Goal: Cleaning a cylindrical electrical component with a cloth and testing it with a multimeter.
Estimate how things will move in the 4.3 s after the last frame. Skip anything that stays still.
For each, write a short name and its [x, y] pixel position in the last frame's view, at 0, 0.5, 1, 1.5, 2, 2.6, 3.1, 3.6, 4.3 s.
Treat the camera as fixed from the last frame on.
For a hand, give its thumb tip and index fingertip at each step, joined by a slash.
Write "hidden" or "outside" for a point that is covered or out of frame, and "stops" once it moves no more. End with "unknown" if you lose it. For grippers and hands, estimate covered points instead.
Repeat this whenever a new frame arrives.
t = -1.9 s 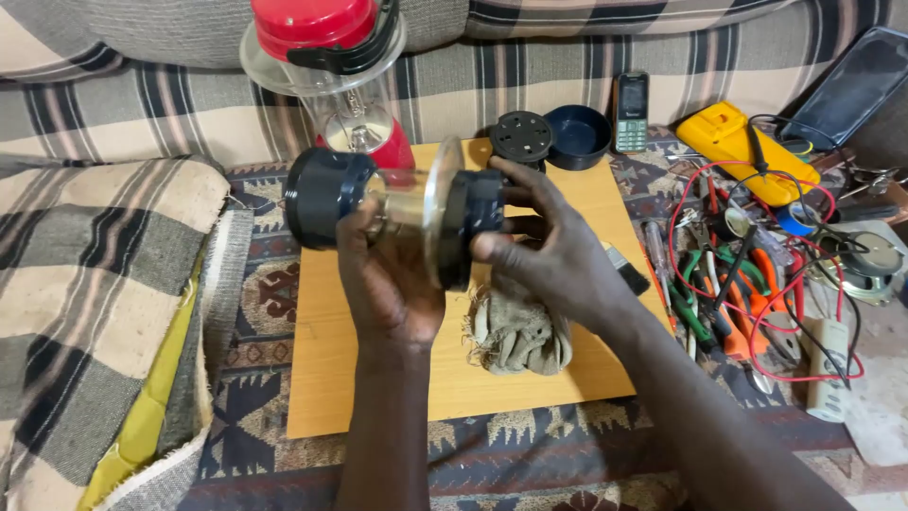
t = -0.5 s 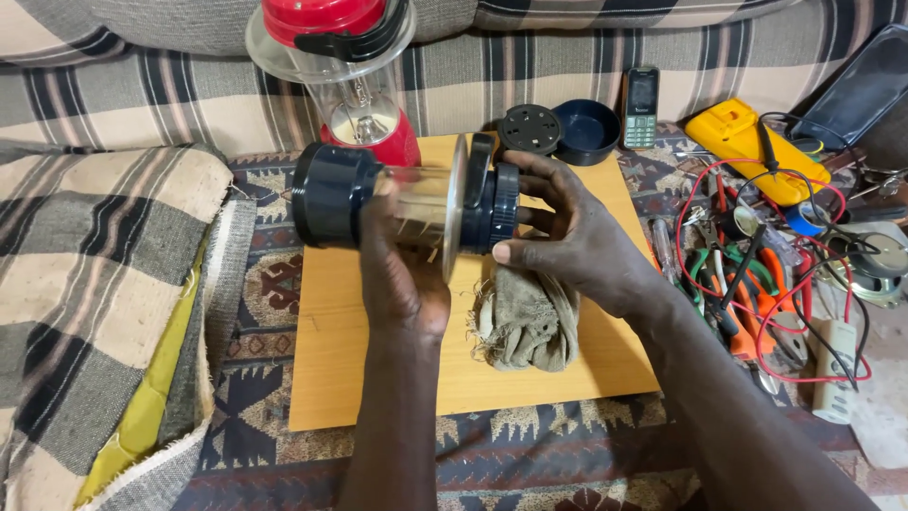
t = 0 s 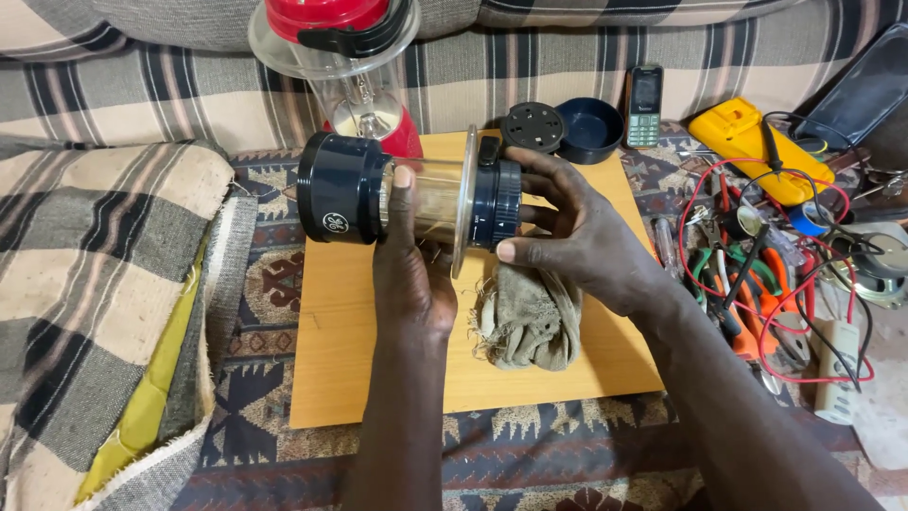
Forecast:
dark blue lantern with clear globe: [411, 196] [405, 205] [406, 198] [396, 210] [398, 207] [393, 203] [393, 203] [388, 215] [394, 204]
left hand: [402, 184]/[422, 174] [393, 186]/[406, 170] [402, 181]/[409, 166] [412, 184]/[415, 176] [427, 152]/[410, 166] [407, 165]/[404, 172] [412, 154]/[402, 157] [384, 171]/[411, 179] [418, 161]/[395, 165]
right hand: [503, 253]/[510, 152] [501, 247]/[505, 154] [501, 253]/[505, 153] [486, 252]/[491, 164] [489, 226]/[494, 180] [534, 183]/[494, 175] [474, 250]/[499, 174] [461, 276]/[485, 157] [494, 221]/[498, 177]

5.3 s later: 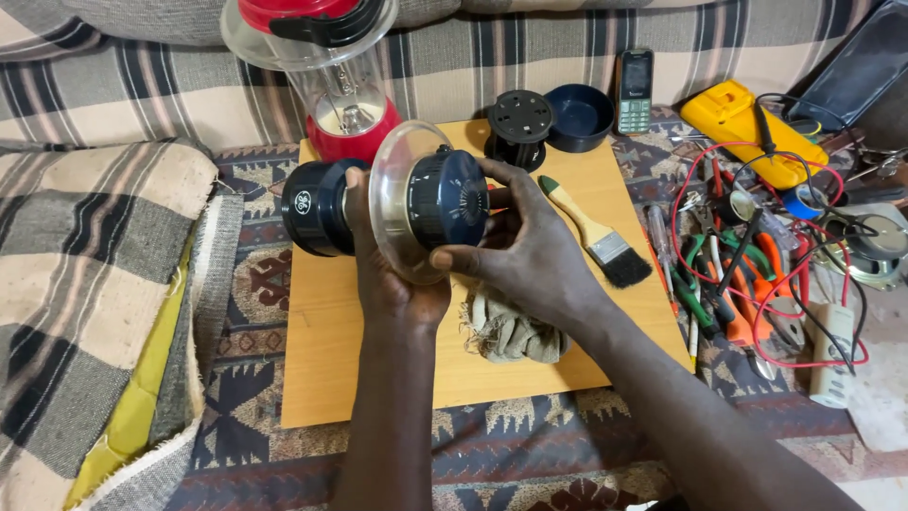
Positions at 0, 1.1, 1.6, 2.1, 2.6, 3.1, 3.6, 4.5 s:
dark blue lantern with clear globe: [384, 204] [390, 204] [389, 205] [370, 208] [358, 207] [361, 204] [380, 209] [417, 217]
left hand: [350, 178]/[414, 149] [365, 180]/[421, 151] [351, 179]/[423, 154] [349, 181]/[409, 147] [350, 186]/[363, 152] [352, 162]/[363, 159] [376, 164]/[384, 159] [418, 212]/[436, 219]
right hand: [435, 256]/[477, 163] [483, 202]/[485, 181] [464, 217]/[473, 180] [463, 218]/[467, 207] [467, 213]/[468, 197] [475, 201]/[474, 191] [480, 200]/[486, 173] [510, 192]/[500, 140]

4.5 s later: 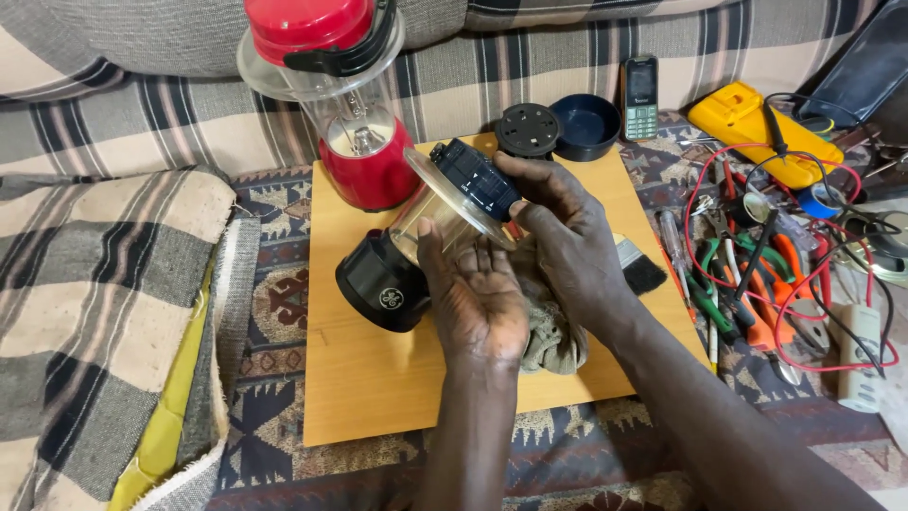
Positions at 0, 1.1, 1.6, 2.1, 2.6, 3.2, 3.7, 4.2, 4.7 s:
dark blue lantern with clear globe: [428, 234] [432, 235] [437, 230] [472, 206] [507, 226] [508, 235] [507, 235] [501, 234] [481, 212]
left hand: [428, 229]/[447, 235] [425, 216]/[451, 225] [437, 226]/[462, 242] [472, 213]/[521, 242] [558, 239]/[463, 194] [558, 236]/[469, 195] [555, 237]/[470, 197] [554, 239]/[465, 180] [523, 225]/[452, 167]
right hand: [518, 207]/[506, 156] [519, 209]/[504, 154] [497, 210]/[506, 149] [523, 183]/[548, 135] [556, 169]/[536, 124] [570, 150]/[527, 131] [567, 152]/[526, 130] [552, 167]/[518, 141] [512, 219]/[502, 153]

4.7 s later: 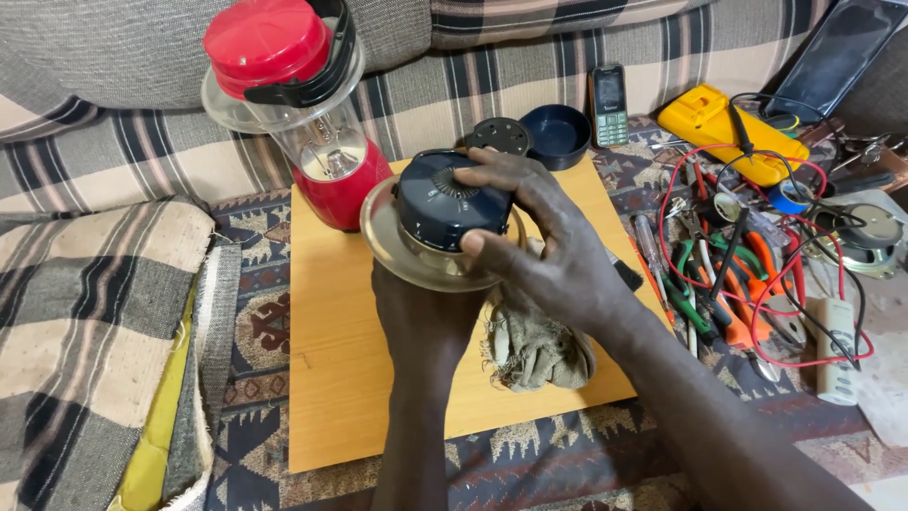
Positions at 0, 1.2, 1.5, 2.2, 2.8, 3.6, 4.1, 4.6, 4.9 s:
dark blue lantern with clear globe: [447, 231] [444, 229] [444, 229] [419, 239] [373, 243] [360, 256] [361, 255] [340, 250] [339, 253]
left hand: [492, 241]/[418, 187] [487, 245]/[424, 194] [482, 243]/[423, 192] [480, 234]/[408, 198] [323, 224]/[347, 198] [287, 231]/[343, 217] [292, 234]/[344, 211] [303, 228]/[346, 204] [311, 227]/[346, 209]
right hand: [471, 239]/[462, 173] [458, 241]/[451, 161] [455, 241]/[453, 187] [523, 186]/[523, 142] [518, 195]/[510, 186] [480, 221]/[487, 208] [469, 250]/[460, 264] [518, 203]/[512, 220] [539, 223]/[566, 244]

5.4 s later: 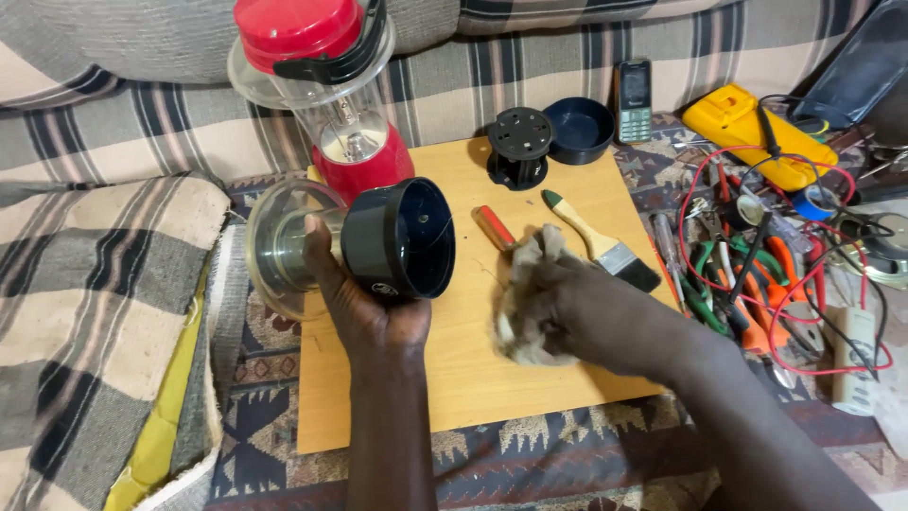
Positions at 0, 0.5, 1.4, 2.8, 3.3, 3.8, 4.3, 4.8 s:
dark blue lantern with clear globe: [349, 244] [374, 241] [406, 241] [372, 229] [389, 236] [404, 249] [389, 241] [396, 228]
grey-beige cleaning cloth: [536, 298] [496, 304] [527, 251] [502, 320] [506, 286] [534, 278] [494, 316] [533, 276]
left hand: [315, 216]/[358, 196] [357, 212]/[396, 198] [396, 200]/[435, 202] [362, 200]/[395, 196] [393, 201]/[416, 209] [412, 200]/[430, 214] [400, 192]/[415, 214] [377, 207]/[409, 204]
right hand: [558, 349]/[540, 335] [482, 257]/[483, 245] [502, 228]/[511, 207] [461, 254]/[462, 249] [474, 259]/[489, 249] [495, 230]/[500, 211] [454, 274]/[465, 282] [499, 236]/[501, 226]

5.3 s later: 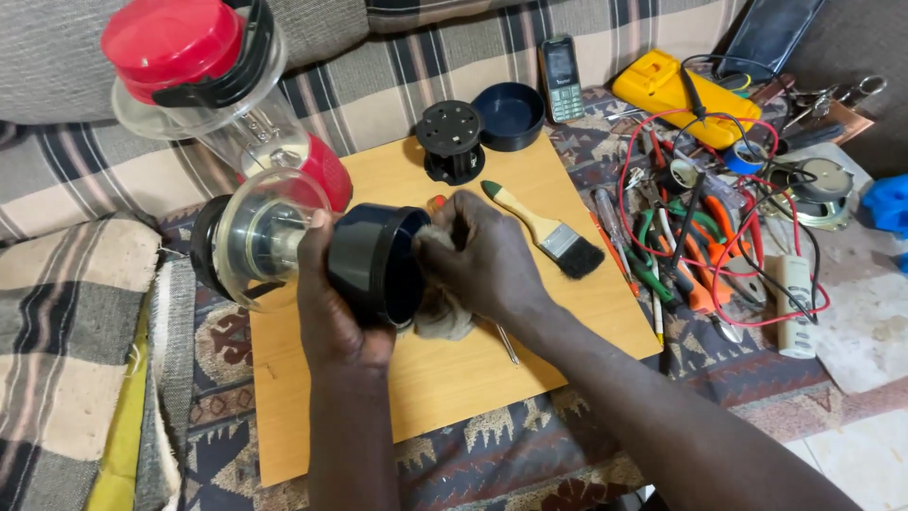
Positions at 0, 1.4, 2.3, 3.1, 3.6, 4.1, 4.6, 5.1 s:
dark blue lantern with clear globe: [315, 253] [292, 266] [282, 273] [268, 280] [273, 278] [274, 277] [286, 273] [304, 269]
grey-beige cleaning cloth: [441, 295] [445, 265] [450, 272] [444, 240] [444, 276] [454, 229] [427, 241] [436, 252]
left hand: [324, 216]/[346, 216] [277, 230]/[311, 221] [271, 229]/[302, 225] [242, 229]/[278, 228] [246, 236]/[281, 230] [242, 234]/[279, 228] [265, 231]/[291, 228] [284, 222]/[310, 230]
right hand: [419, 245]/[434, 229] [450, 235]/[429, 215] [469, 227]/[454, 220] [461, 195]/[464, 218] [451, 297]/[453, 280] [481, 185]/[483, 169] [443, 219]/[434, 206] [428, 227]/[424, 197]

